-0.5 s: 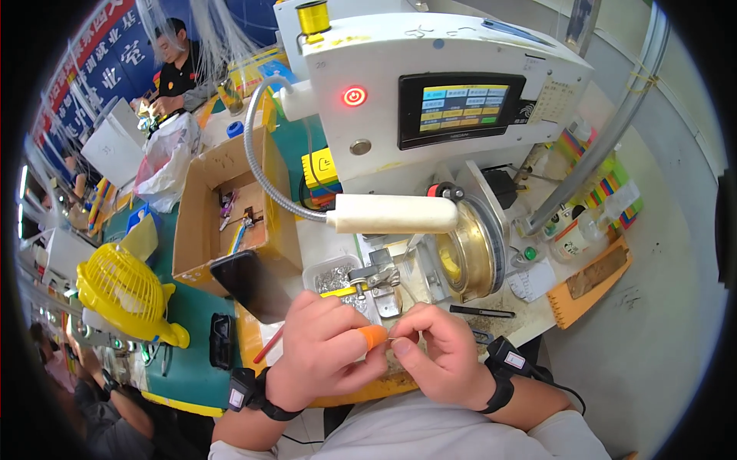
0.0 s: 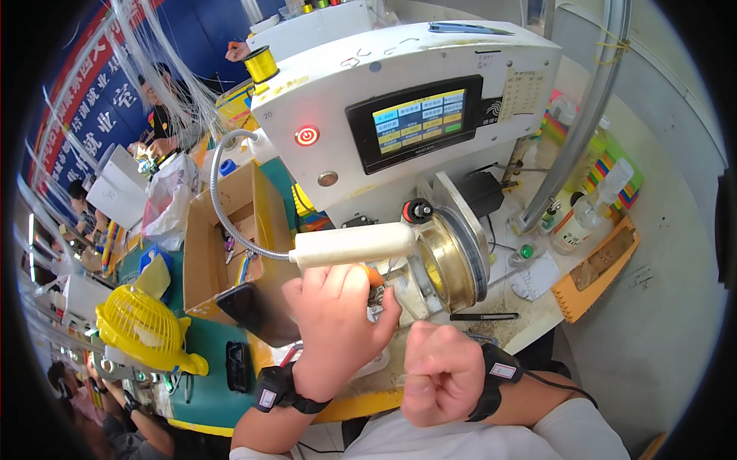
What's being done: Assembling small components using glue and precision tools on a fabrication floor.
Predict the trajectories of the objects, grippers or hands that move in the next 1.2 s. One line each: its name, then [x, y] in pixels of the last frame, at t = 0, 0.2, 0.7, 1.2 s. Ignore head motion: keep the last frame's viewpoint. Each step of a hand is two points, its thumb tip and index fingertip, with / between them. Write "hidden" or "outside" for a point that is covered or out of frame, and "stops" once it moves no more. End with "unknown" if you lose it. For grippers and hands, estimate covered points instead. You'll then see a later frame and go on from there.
small thin metal hook: [383, 323] [382, 311] [381, 283] [381, 285]
left hand: [383, 296]/[372, 283] [381, 287]/[371, 280] [372, 283]/[369, 279] [373, 314]/[371, 289]
right hand: [398, 379]/[403, 383] [399, 336]/[403, 329] [390, 284]/[388, 286] [386, 285]/[387, 289]

